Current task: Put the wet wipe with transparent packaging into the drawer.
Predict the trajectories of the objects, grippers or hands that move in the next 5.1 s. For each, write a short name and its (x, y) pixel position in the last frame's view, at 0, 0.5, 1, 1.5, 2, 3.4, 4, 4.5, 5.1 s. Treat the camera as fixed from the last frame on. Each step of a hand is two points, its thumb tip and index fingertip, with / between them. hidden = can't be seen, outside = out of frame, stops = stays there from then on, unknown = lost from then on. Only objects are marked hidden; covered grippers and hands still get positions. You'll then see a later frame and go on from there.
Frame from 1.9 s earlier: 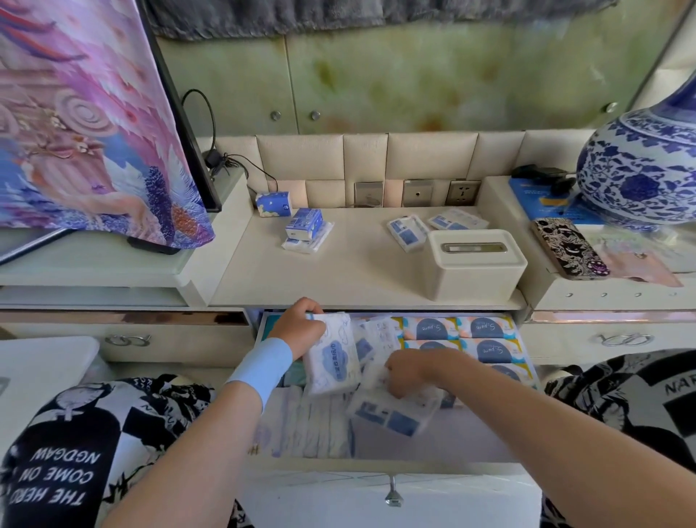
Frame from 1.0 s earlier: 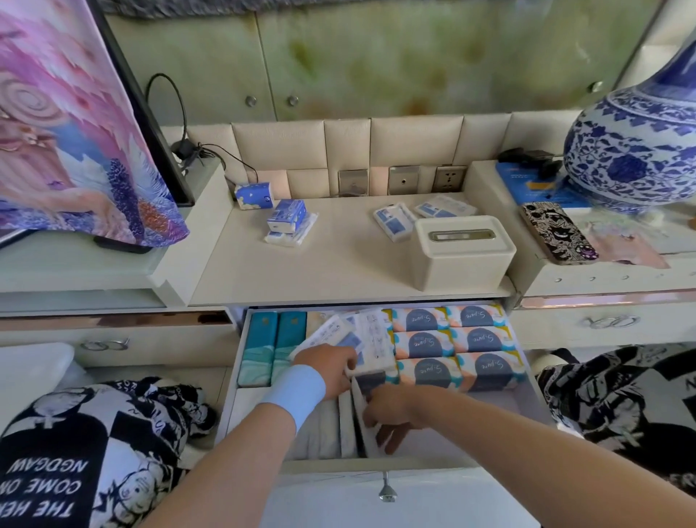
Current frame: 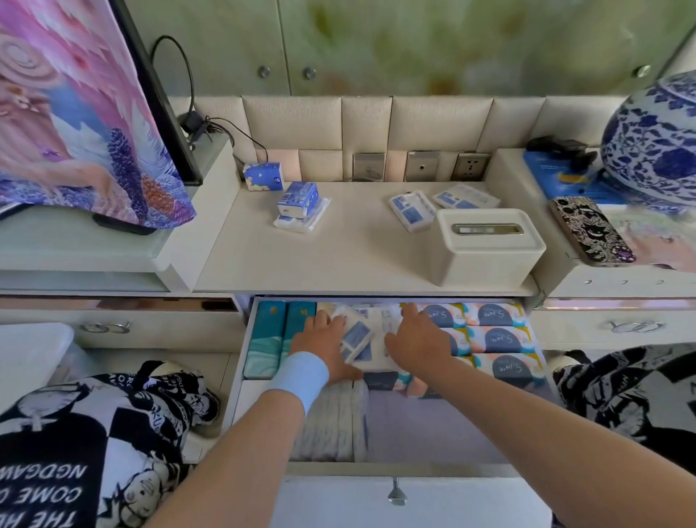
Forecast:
clear wet wipe pack: (350, 333) (343, 323) (395, 381) (416, 401) (389, 411) (389, 411) (366, 417) stops
clear wet wipe pack: (380, 337) (383, 330) (436, 347) (455, 357) (401, 349) (435, 409) (389, 414) (379, 417) (380, 416)
left hand: (361, 372)/(341, 321) (327, 325)/(328, 326) (379, 335)/(369, 326) (385, 372)/(395, 345) (368, 393)/(381, 350) (382, 414)/(367, 412) (356, 379)/(361, 361) (357, 417)/(360, 359) (319, 445)/(331, 370)
right hand: (394, 331)/(405, 311) (398, 329)/(397, 331) (444, 333)/(442, 335) (452, 340)/(462, 339) (425, 331)/(407, 329) (446, 402)/(449, 392) (378, 424)/(383, 412) (386, 414)/(373, 412) (397, 420)/(391, 426)

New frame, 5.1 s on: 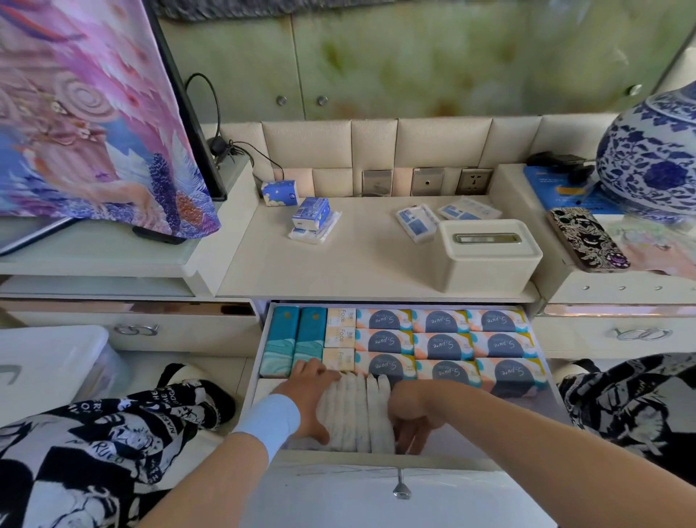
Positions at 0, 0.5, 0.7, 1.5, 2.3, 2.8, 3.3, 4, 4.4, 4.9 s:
clear wet wipe pack: (418, 222) (418, 222) (418, 222) (418, 222) (409, 204) (367, 213) (367, 213) (367, 213) (354, 246) (358, 237)
clear wet wipe pack: (457, 214) (457, 214) (457, 214) (457, 214) (442, 203) (417, 220) (399, 221) (387, 223) (380, 225) (380, 225)
clear wet wipe pack: (480, 209) (480, 209) (480, 209) (480, 209) (480, 209) (488, 210) (449, 205) (385, 196) (327, 234) (316, 270)
left hand: (328, 438)/(339, 370) (316, 411)/(332, 367) (324, 389)/(349, 352) (381, 258)/(376, 243) (415, 231)/(417, 209) (419, 230)/(423, 205) (401, 238)/(410, 215) (375, 199)/(378, 197) (321, 232)/(318, 227) (305, 262)/(298, 236)
right hand: (401, 417)/(396, 424) (390, 413)/(391, 407) (385, 398)/(369, 368) (406, 253)/(394, 244) (421, 226)/(422, 207) (449, 225)/(454, 212) (451, 210)/(449, 200) (391, 184)/(381, 185) (354, 232)/(355, 220) (359, 251)/(359, 234)

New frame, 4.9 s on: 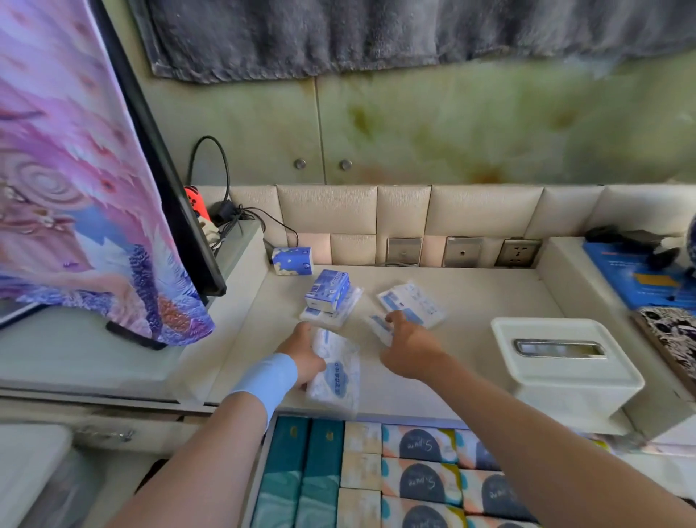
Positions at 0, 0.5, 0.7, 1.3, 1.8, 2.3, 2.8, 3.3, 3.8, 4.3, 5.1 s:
clear wet wipe pack: (386, 330) (405, 368) (411, 379) (441, 438) outside outside outside stops
clear wet wipe pack: (411, 305) (411, 305) (411, 305) (411, 305) (411, 305) (411, 305) (411, 305) (411, 305) (411, 305) (397, 295) (409, 341)
clear wet wipe pack: (334, 372) (359, 413) (356, 436) (375, 490) outside outside outside outside stops
clear wet wipe pack: (331, 312) (331, 312) (331, 312) (331, 312) (331, 312) (331, 312) (331, 312) (331, 312) (331, 312) (331, 312) (362, 365)
small blue box: (328, 291) (328, 291) (328, 291) (328, 291) (328, 291) (328, 291) (328, 291) (328, 291) (328, 291) (332, 287) (350, 337)
left hand: (320, 364)/(312, 324) (342, 401)/(350, 359) (343, 416)/(351, 386) (367, 454)/(379, 436) outside outside outside outside (378, 375)/(376, 344) (334, 284)/(319, 264) (365, 344)/(350, 339)
right hand: (389, 350)/(388, 324) (395, 402)/(407, 365) (413, 426)/(426, 379) (457, 455)/(457, 435) outside outside outside outside (425, 382)/(415, 366) (378, 319)/(386, 293) (409, 360)/(405, 338)

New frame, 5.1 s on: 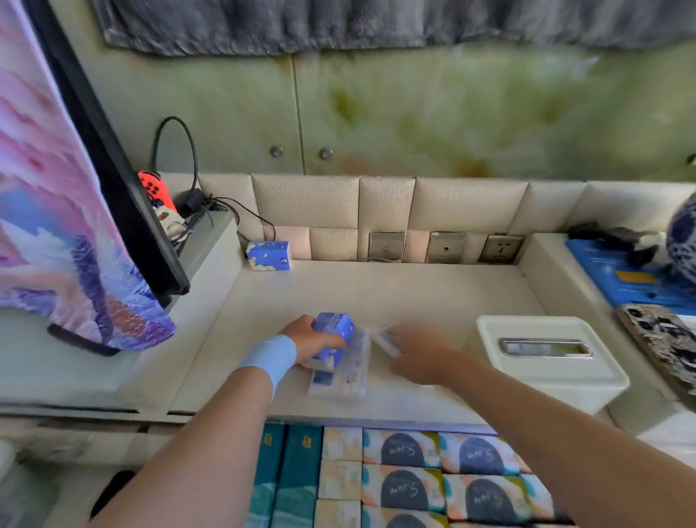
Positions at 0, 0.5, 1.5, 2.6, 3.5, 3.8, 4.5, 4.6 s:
clear wet wipe pack: (391, 342) (422, 344) (464, 391) outside outside stops
clear wet wipe pack: (343, 368) (378, 387) (390, 373) (399, 493) outside outside outside outside
small blue box: (329, 339) (340, 364) (329, 369) stops
left hand: (345, 346)/(329, 340) (348, 381)/(320, 339) (438, 396)/(399, 358) (397, 472)/(413, 438) (430, 497)/(433, 460) (496, 506)/(476, 469) outside outside
right hand: (392, 362)/(388, 338) (446, 338)/(426, 318) (473, 381)/(464, 368) outside outside outside outside outside

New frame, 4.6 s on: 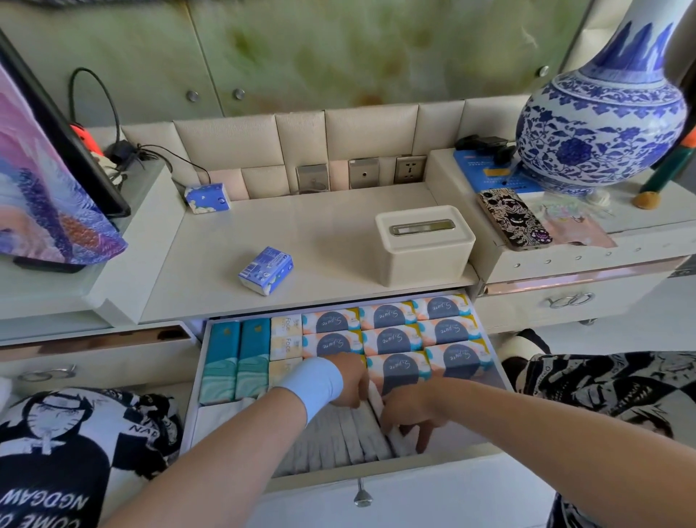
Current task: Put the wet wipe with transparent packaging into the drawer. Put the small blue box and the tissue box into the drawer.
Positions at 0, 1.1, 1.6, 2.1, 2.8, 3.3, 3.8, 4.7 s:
small blue box: (266, 271) (266, 271) (270, 269) (283, 247) (282, 235) (293, 250) (349, 319) (433, 346)
small blue box: (207, 198) (207, 198) (207, 198) (207, 198) (228, 219) (244, 234) (286, 304) (398, 388)
left hand: (358, 398)/(361, 392) (335, 397)/(352, 365) (268, 291)/(256, 260) (244, 239)/(247, 222) (219, 203)/(209, 182) (245, 240)/(240, 234) (296, 293)/(284, 291) (398, 370)/(395, 352)
right hand: (384, 429)/(382, 421) (376, 393)/(374, 397) (322, 297)/(316, 283) (272, 267)/(274, 248) (266, 250)/(279, 235) (295, 264)/(285, 231) (345, 331)/(335, 296) (415, 311)/(410, 337)

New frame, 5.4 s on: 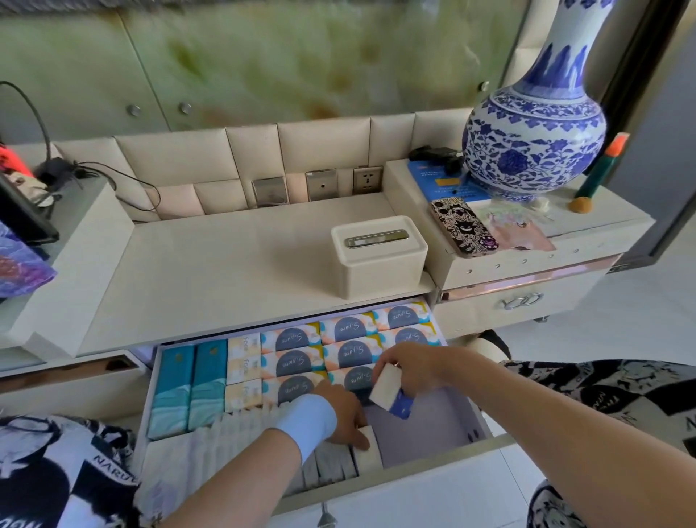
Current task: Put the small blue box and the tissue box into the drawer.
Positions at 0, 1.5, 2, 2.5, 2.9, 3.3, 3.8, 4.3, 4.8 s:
small blue box: (393, 391) (351, 406) (346, 412) (351, 406) stops
white tissue box: (378, 256) (378, 256) (378, 256) (378, 256) (378, 256) (381, 263) (415, 364) (425, 403) (415, 415)
left hand: (369, 443)/(347, 435) (339, 420)/(343, 391) (348, 462)/(353, 387) (344, 401)/(346, 350) (338, 283)/(323, 250) (361, 285)/(340, 234) (382, 348)/(368, 321) (370, 417)/(368, 364) (351, 425)/(356, 372)
right hand: (407, 390)/(375, 384) (361, 413)/(360, 422) (361, 435)/(341, 423) (365, 393)/(370, 388) (381, 279)/(370, 240) (380, 290)/(371, 256) (416, 373)/(395, 331) (429, 421)/(398, 371) (420, 440)/(405, 411)

